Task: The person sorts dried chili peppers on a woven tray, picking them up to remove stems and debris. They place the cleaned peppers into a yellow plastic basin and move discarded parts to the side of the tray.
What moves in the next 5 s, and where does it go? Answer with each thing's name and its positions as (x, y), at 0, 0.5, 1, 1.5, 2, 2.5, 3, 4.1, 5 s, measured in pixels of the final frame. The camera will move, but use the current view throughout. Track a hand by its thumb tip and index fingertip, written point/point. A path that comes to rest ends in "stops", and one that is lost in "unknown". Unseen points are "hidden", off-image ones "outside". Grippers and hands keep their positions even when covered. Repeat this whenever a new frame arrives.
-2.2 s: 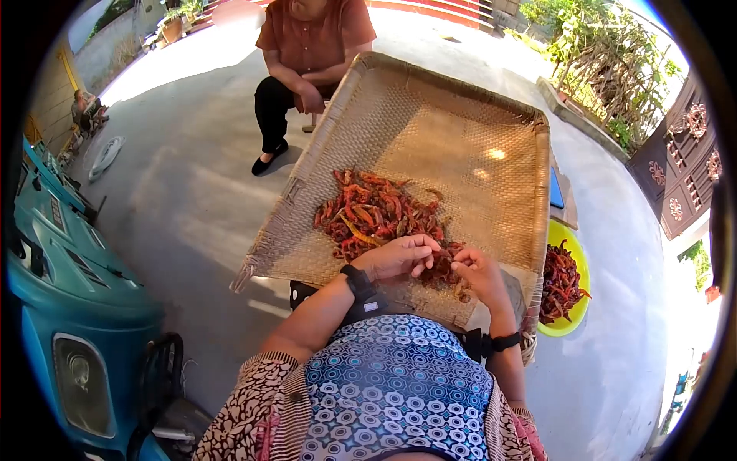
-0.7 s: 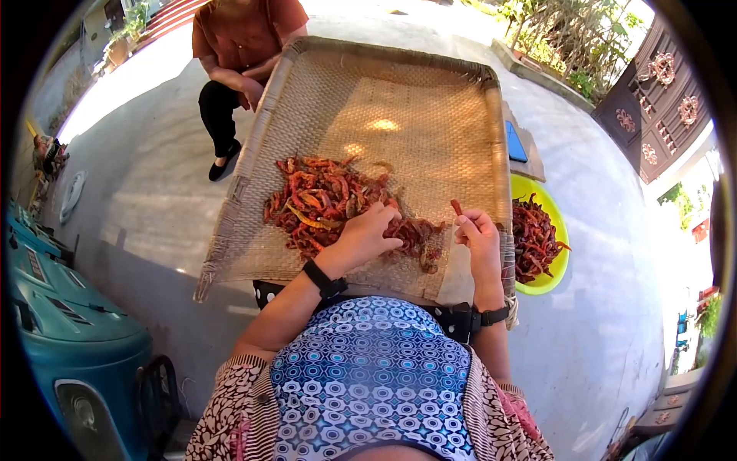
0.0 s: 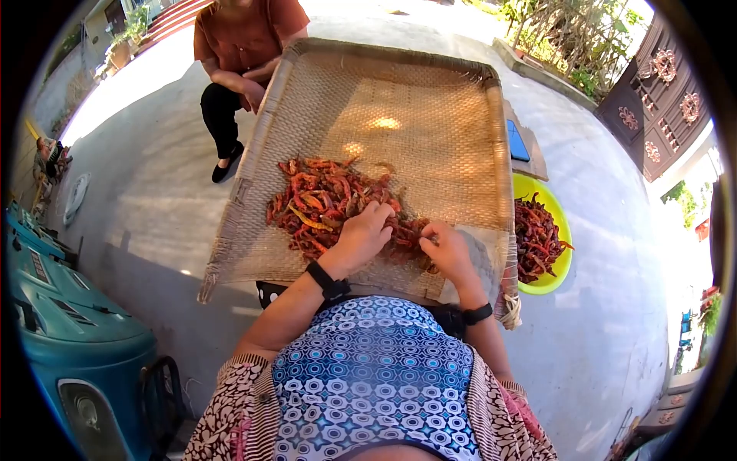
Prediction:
dried red chili pepper: hidden (394, 208) (418, 227) hidden hidden hidden hidden hidden hidden
dried red chili pepper: hidden hidden hidden hidden (397, 235) (431, 232) hidden hidden hidden
left hand: (390, 230)/(389, 217) (393, 217)/(389, 209) (401, 234)/(397, 231) (390, 244)/(391, 235) (394, 219)/(392, 213) (373, 196)/(374, 198) (403, 212)/(400, 213) (402, 220)/(401, 218) (387, 235)/(394, 227)
right hand: (422, 243)/(425, 235) (517, 213)/(507, 210) (426, 232)/(426, 232) (462, 228)/(456, 226) (402, 255)/(407, 247) (444, 241)/(444, 239) (412, 236)/(410, 231) (415, 234)/(409, 233) (517, 217)/(504, 211)

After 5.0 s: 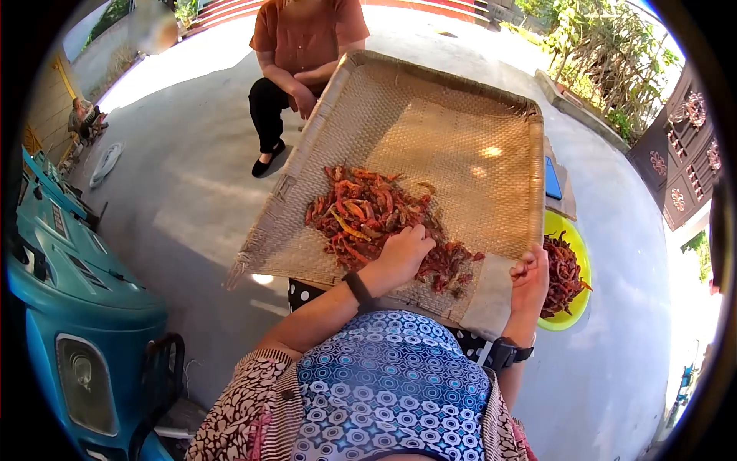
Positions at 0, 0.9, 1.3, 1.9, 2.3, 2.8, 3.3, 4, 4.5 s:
dried orange-red chili pepper: hidden hidden hidden (546, 253) (507, 252) (507, 252) (491, 253) hidden hidden
left hand: (421, 252)/(429, 246) (426, 249)/(434, 245) (427, 245)/(431, 238) (425, 226)/(425, 222) (439, 246)/(437, 243) (429, 264)/(433, 252) (428, 255)/(431, 248) (447, 259)/(443, 253) (433, 239)/(437, 234)
right hand: (545, 252)/(534, 245) (437, 267)/(444, 258) (437, 269)/(441, 261) (547, 248)/(535, 240) (437, 259)/(433, 260) (546, 243)/(529, 234) (493, 258)/(496, 253) (452, 259)/(452, 257) (545, 251)/(535, 245)

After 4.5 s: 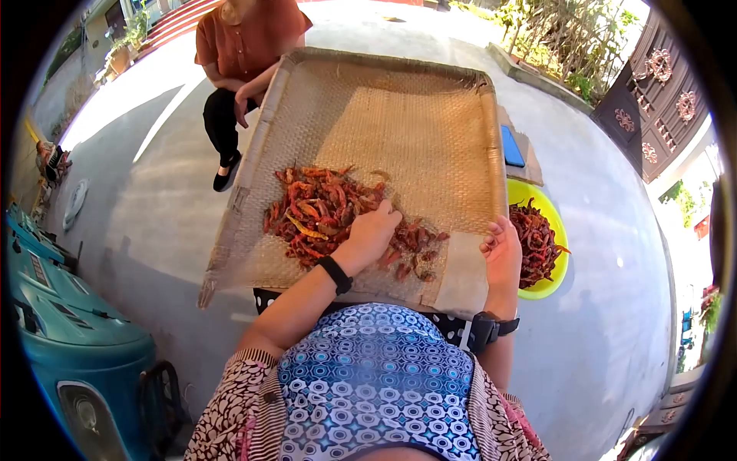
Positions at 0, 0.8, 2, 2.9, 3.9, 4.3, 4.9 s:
dried red chili pepper: hidden hidden hidden hidden (408, 239) (487, 217) hidden
left hand: (391, 227)/(395, 221) (368, 220)/(373, 202) (396, 242)/(393, 237) (341, 205)/(336, 197) (404, 244)/(404, 236) (371, 240)/(366, 228) (357, 236)/(362, 226)
right hand: (510, 221)/(499, 217) (515, 215)/(504, 214) (408, 235)/(405, 235) (445, 224)/(439, 220) (421, 240)/(418, 235) (500, 224)/(493, 221) (409, 247)/(409, 240)

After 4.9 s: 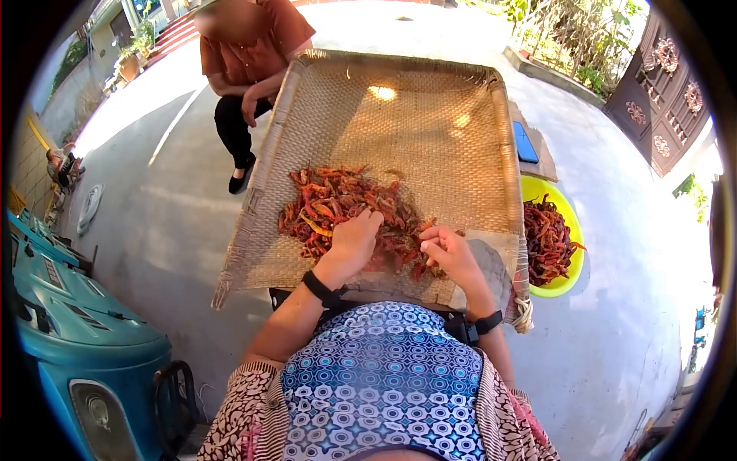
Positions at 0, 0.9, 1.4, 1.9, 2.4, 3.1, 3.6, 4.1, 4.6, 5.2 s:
left hand: (372, 235)/(377, 226) (401, 239)/(405, 234) (392, 246)/(392, 240) (397, 246)/(402, 238) (402, 249)/(405, 241) (405, 265)/(414, 255) (416, 261)/(422, 251) (398, 239)/(396, 231) (398, 245)/(400, 239) (410, 250)/(416, 247)
right hand: (424, 245)/(423, 238) (433, 231)/(430, 233) (516, 223)/(506, 217) (429, 245)/(428, 249) (462, 232)/(453, 232) (499, 226)/(491, 224) (453, 242)/(451, 245) (461, 237)/(461, 228) (441, 236)/(440, 229) (471, 229)/(468, 225)

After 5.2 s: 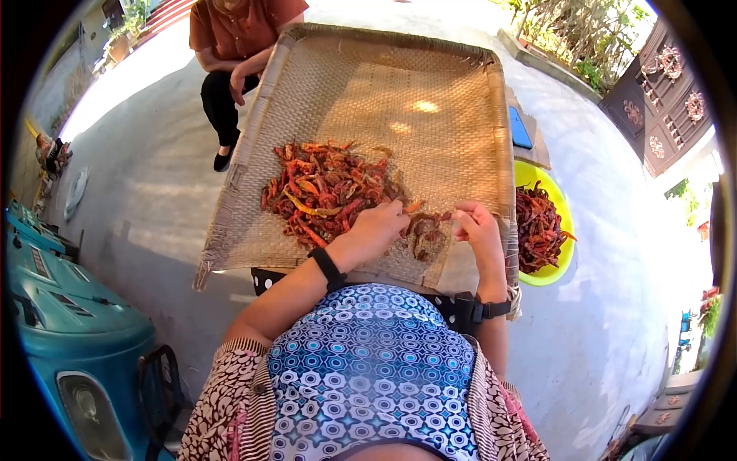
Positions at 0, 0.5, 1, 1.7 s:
left hand: (397, 230)/(403, 227) (398, 216)/(399, 214) (296, 170)/(299, 148) (377, 165)/(365, 169)
right hand: (462, 210)/(459, 207) (407, 229)/(407, 230) (498, 203)/(489, 197) (432, 223)/(429, 219)

